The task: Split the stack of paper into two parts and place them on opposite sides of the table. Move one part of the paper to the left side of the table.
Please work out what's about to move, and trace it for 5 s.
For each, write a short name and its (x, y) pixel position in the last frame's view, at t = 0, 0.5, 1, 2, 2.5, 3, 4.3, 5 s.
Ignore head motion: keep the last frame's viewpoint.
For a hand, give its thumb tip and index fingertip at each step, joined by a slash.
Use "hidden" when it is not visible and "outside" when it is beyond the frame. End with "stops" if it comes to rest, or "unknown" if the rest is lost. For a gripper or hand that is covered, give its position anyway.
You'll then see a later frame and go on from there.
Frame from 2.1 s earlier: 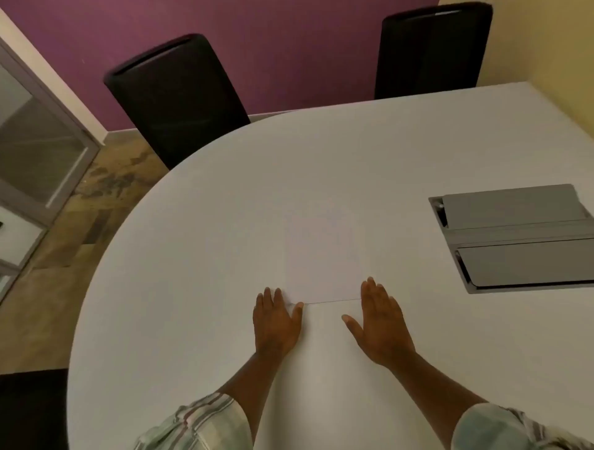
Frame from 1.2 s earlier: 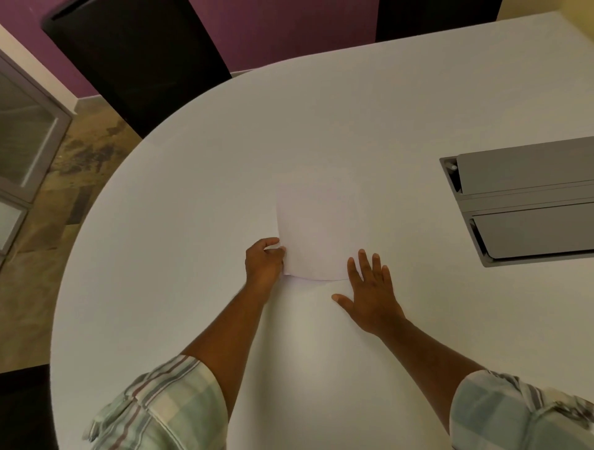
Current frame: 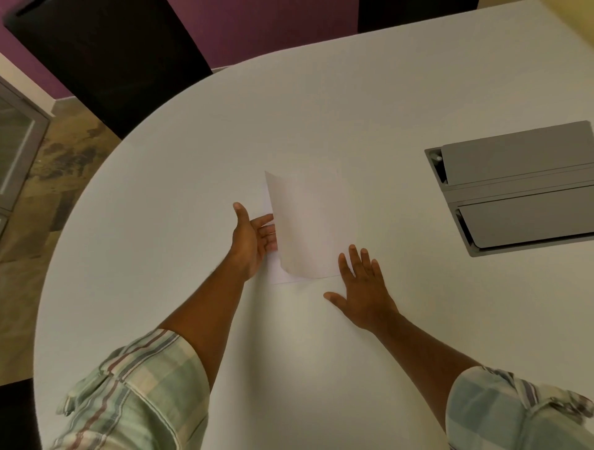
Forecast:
white paper sheet: (313, 225) (313, 213) (404, 251) outside (589, 386) (583, 364) stops
left hand: (237, 205)/(274, 218) (288, 232)/(290, 210) (385, 285)/(383, 258) (580, 367)/(578, 371) outside outside (403, 370)/(374, 313) (278, 284)/(262, 278)
right hand: (328, 290)/(343, 254) (355, 264)/(388, 248) (457, 325)/(460, 317) outside outside outside (455, 377)/(485, 340) (328, 300)/(348, 262)

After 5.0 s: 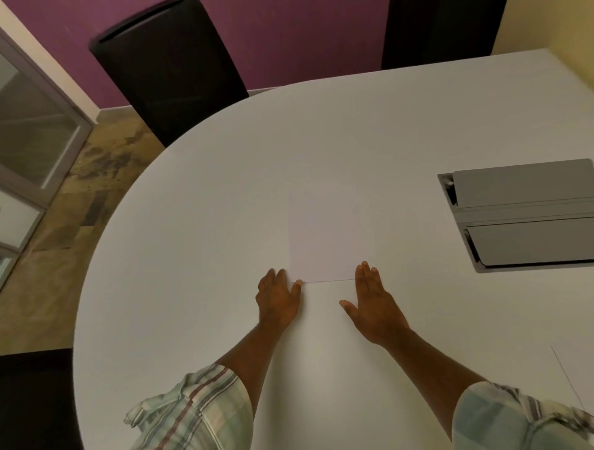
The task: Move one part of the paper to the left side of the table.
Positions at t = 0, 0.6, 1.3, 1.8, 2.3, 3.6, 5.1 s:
white paper sheet: (328, 234) (328, 234) (326, 230) (328, 233) (330, 223) (222, 339) (235, 345)
left hand: (298, 282)/(283, 276) (300, 270)/(289, 272) (296, 241)/(300, 254) (302, 239)/(297, 240) (311, 239)/(297, 242) (158, 341)/(161, 341) (221, 385)/(176, 362)
right hand: (343, 299)/(363, 267) (337, 301)/(354, 268) (337, 301)/(355, 269) (337, 301)/(355, 269) (336, 303)/(356, 268) (262, 367)/(288, 331) (269, 426)/(268, 371)

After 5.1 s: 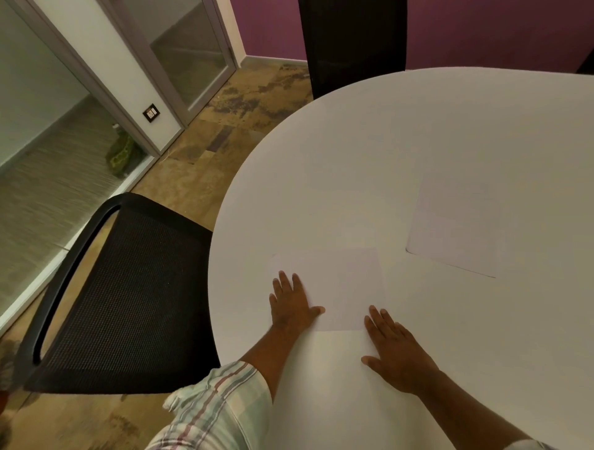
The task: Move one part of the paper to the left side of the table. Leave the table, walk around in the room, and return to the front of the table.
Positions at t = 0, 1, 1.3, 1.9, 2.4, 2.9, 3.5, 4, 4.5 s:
left hand: (323, 307)/(291, 273) outside/(218, 409) outside/(139, 444) outside outside outside (4, 197)/(3, 184) (87, 121)/(86, 107) (170, 61)/(169, 53)
right hand: (365, 353)/(370, 312) (298, 446)/(314, 378) outside/(227, 397) outside outside outside (27, 182)/(50, 160) (106, 115)/(126, 98) (185, 58)/(204, 49)

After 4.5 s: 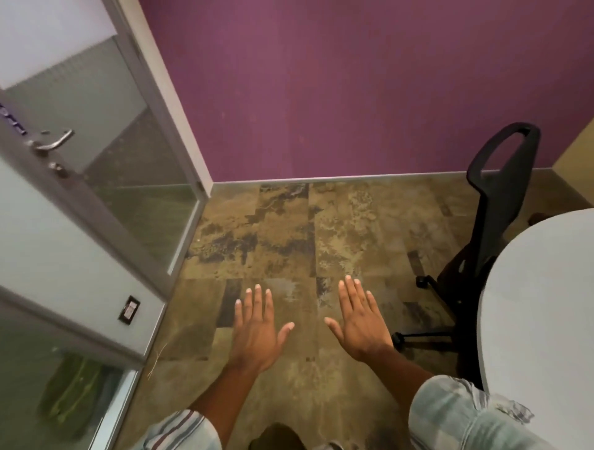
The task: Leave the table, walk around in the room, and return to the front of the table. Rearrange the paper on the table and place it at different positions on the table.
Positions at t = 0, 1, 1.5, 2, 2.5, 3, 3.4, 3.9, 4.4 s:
left hand: (292, 317)/(267, 291) (354, 155)/(348, 142) (416, 118)/(411, 109) (485, 108)/(487, 100) (559, 116)/(570, 110) outside outside outside outside
right hand: (329, 311)/(346, 280) (375, 157)/(394, 151) (433, 121)/(451, 118) (502, 108)/(526, 108) (577, 116)/outside outside outside outside outside

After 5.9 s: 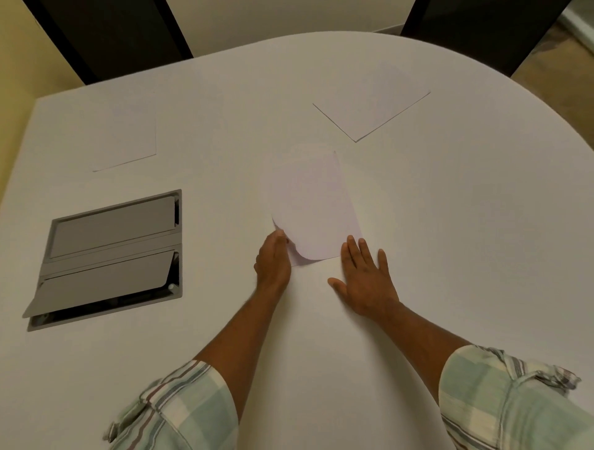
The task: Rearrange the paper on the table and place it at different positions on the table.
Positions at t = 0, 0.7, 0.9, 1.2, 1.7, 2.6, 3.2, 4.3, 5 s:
white paper sheet: (312, 206) (317, 198) (328, 197) (386, 226) (460, 280) (465, 332) (464, 319) stops
left hand: (280, 234)/(293, 238) (293, 208)/(300, 195) (306, 210)/(307, 195) (358, 241)/(357, 228) (392, 263)/(386, 242) (432, 360)/(420, 312) (429, 373)/(422, 321) (314, 285)/(298, 251) (258, 222)/(274, 235)
right hand: (333, 276)/(348, 244) (352, 251)/(387, 227) (390, 248)/(415, 251) (408, 278)/(413, 274) (526, 348)/(549, 335) (529, 386)/(555, 379) (481, 393)/(506, 367) (344, 282)/(361, 246) (318, 276)/(333, 244)

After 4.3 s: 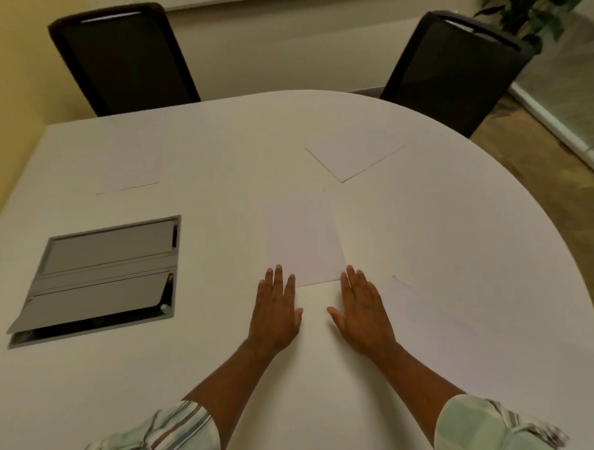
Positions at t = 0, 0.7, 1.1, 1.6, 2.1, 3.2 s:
white paper sheet: (303, 238) (301, 240) (290, 271) (264, 356) outside outside
left hand: (301, 309)/(288, 276) (252, 247)/(267, 261) (263, 285)/(266, 275) (217, 386)/(223, 374) outside outside
right hand: (329, 306)/(345, 273) (305, 300)/(319, 271) (303, 327)/(317, 297) (310, 354)/(316, 332) outside outside

